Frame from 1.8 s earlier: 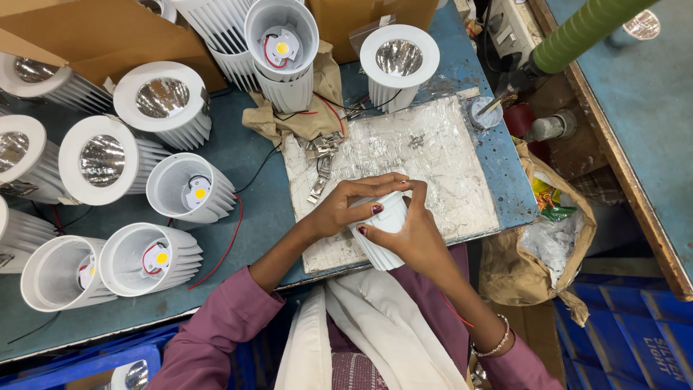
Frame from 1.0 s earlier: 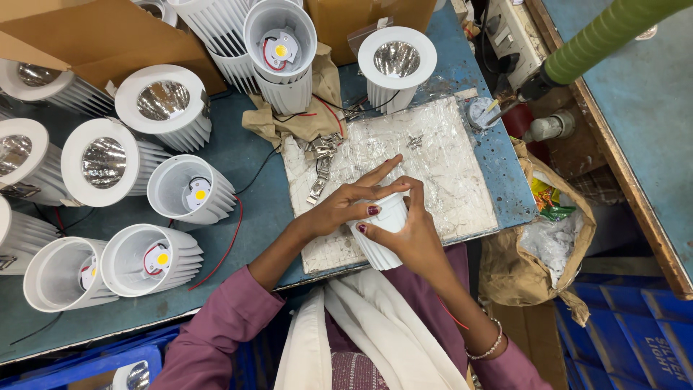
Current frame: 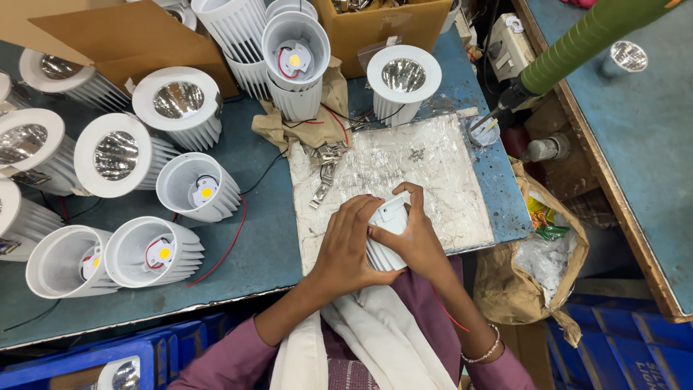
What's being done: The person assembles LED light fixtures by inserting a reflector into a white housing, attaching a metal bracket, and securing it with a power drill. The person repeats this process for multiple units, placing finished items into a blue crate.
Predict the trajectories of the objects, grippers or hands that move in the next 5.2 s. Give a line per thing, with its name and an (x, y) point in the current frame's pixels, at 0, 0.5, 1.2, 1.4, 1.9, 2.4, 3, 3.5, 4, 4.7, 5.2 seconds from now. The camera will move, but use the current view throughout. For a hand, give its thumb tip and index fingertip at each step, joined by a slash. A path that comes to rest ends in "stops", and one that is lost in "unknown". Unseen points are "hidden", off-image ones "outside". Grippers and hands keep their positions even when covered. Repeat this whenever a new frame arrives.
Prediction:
metal spring bracket: hidden hidden hidden hidden (363, 148) (355, 146) (391, 206) (386, 206) (382, 206) stops
left hand: (396, 269)/(379, 200) (396, 271)/(378, 201) (393, 272)/(376, 201) (393, 271)/(376, 201) (396, 272)/(379, 203) (393, 269)/(377, 200) (390, 270)/(377, 201) (383, 265)/(375, 201) (377, 204)/(385, 204) stops
right hand: (373, 231)/(399, 188) (374, 232)/(398, 187) (371, 233)/(397, 186) (383, 218)/(393, 185) (358, 155)/(348, 142) (356, 149)/(360, 142) (395, 231)/(400, 218) (387, 232)/(394, 220) (385, 233)/(389, 223) (427, 162)/(429, 157) (426, 168)/(426, 160)

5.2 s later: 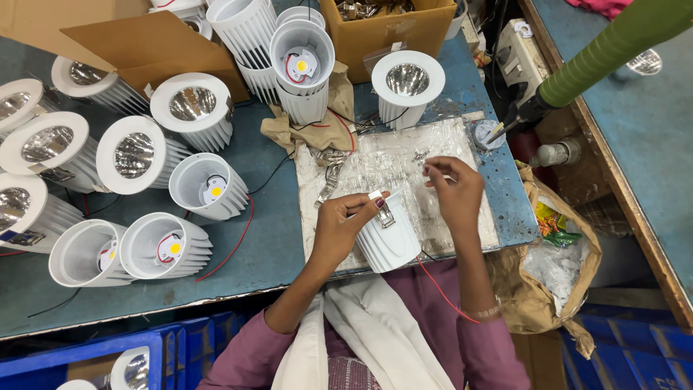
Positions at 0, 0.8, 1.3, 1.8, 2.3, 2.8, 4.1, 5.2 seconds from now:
green electric screwdriver: (590, 63) (590, 63) (590, 63) (590, 63) (590, 63) (603, 105) (474, 272) hidden
small screw: (426, 165) (383, 214) (382, 213) (383, 213) hidden hidden hidden hidden
right hand: (427, 169)/(427, 161) (389, 221)/(389, 211) (391, 226)/(386, 210) (393, 227)/(388, 212) (535, 138)/(575, 117) outside/(633, 51) (663, 301)/(523, 173) (654, 246)/(511, 144)

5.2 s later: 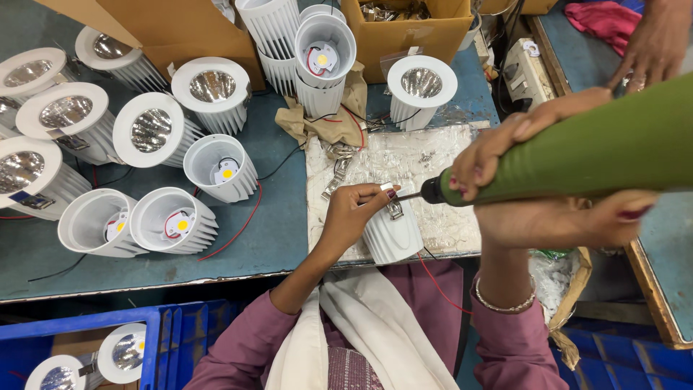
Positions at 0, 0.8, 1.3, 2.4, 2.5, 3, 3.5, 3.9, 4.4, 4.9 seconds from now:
white ribbed light housing: (391, 227) (390, 222) (390, 222) (394, 233) (396, 232) (420, 239) (409, 229) (406, 224) (405, 219) (405, 216)
metal spring bracket: (392, 203) (388, 198) (388, 197) (404, 216) (410, 213) hidden hidden hidden hidden hidden
green electric screwdriver: (585, 154) (646, 81) (686, 77) (621, 44) stops
left hand: (391, 194)/(392, 202) (385, 194)/(394, 185) (384, 193)/(394, 184) (386, 241)/(390, 202) (382, 255)/(385, 198) (407, 294)/(400, 200) (410, 268)/(402, 197) (399, 255)/(403, 186) (397, 260)/(407, 181) (401, 257)/(404, 177)
right hand: (659, 223)/(531, 136) (659, 109)/(601, 71) (582, 166)/(635, 135) (373, 239)/(420, 191) (379, 239)/(423, 191) (461, 232)/(429, 205) (438, 217)/(413, 202) (410, 266)/(431, 197) (401, 255)/(419, 182) (403, 253)/(426, 178)

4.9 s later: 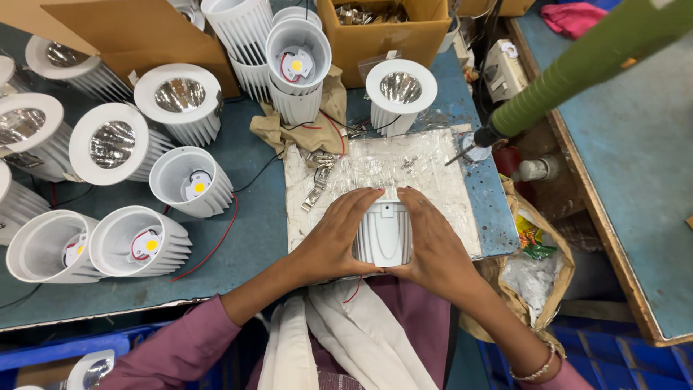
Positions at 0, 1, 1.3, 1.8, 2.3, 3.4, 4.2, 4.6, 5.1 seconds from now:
white ribbed light housing: (383, 230) (371, 235) (349, 239) (346, 243) (347, 244) (345, 246) (343, 242) (335, 246) (337, 247)
metal spring bracket: hidden hidden hidden hidden (333, 168) (341, 214) stops
left hand: (381, 272)/(380, 190) (366, 267)/(365, 199) (354, 277)/(337, 203) (358, 278)/(338, 204) (359, 279)/(338, 207) (355, 275)/(333, 210) (355, 272)/(334, 209) (333, 234)/(335, 214) (343, 215)/(344, 213)
right hand: (383, 268)/(402, 190) (376, 268)/(387, 196) (359, 272)/(355, 198) (369, 243)/(354, 194) (331, 171)/(328, 155) (345, 237)/(351, 230) (344, 237)/(349, 229) stops

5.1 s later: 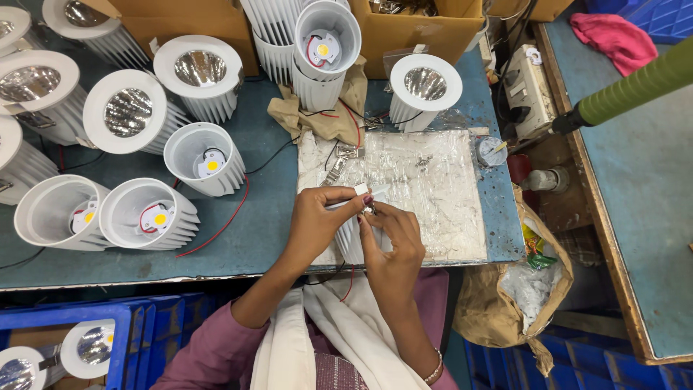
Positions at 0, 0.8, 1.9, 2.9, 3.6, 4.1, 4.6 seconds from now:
white ribbed light housing: (355, 232) (363, 228) (365, 228) (362, 230) (380, 225) (378, 213) (378, 220)
left hand: (364, 200)/(364, 198) (363, 198)/(363, 195) (365, 198)/(365, 197) (366, 197)/(366, 195) (360, 196)/(357, 193) (375, 169)/(373, 169) (352, 192)/(351, 191)
right hand: (363, 220)/(369, 212) (422, 170)/(425, 165) (385, 219)/(382, 203) (369, 229)/(382, 217) (386, 230)/(398, 221) (389, 226)/(395, 227) (408, 224)/(409, 210)

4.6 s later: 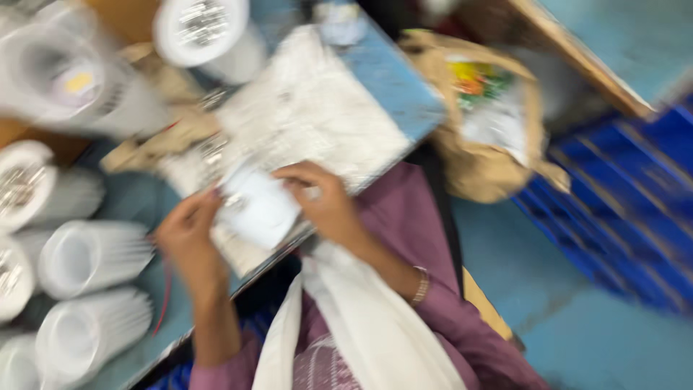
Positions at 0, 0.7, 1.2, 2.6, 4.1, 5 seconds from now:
white ribbed light housing: (258, 206) (241, 219) (238, 228) (230, 234) stops
metal spring bracket: (230, 199) (221, 199) (220, 200) (202, 203) (210, 207) (211, 207)
green electric screwdriver: outside outside outside outside (313, 144) (308, 133)
small screw: hidden (252, 193) (215, 209) (201, 213) hidden hidden
left hand: (214, 201)/(215, 198) (211, 198)/(219, 199) (209, 199)/(216, 196) (207, 202)/(212, 198) (199, 204)/(212, 206) (201, 204)/(212, 204)
right hand: (285, 189)/(275, 177) (258, 196)/(254, 183) (229, 210)/(221, 199) (228, 229)/(198, 217) (428, 190)/(290, 111) (397, 187)/(288, 111)

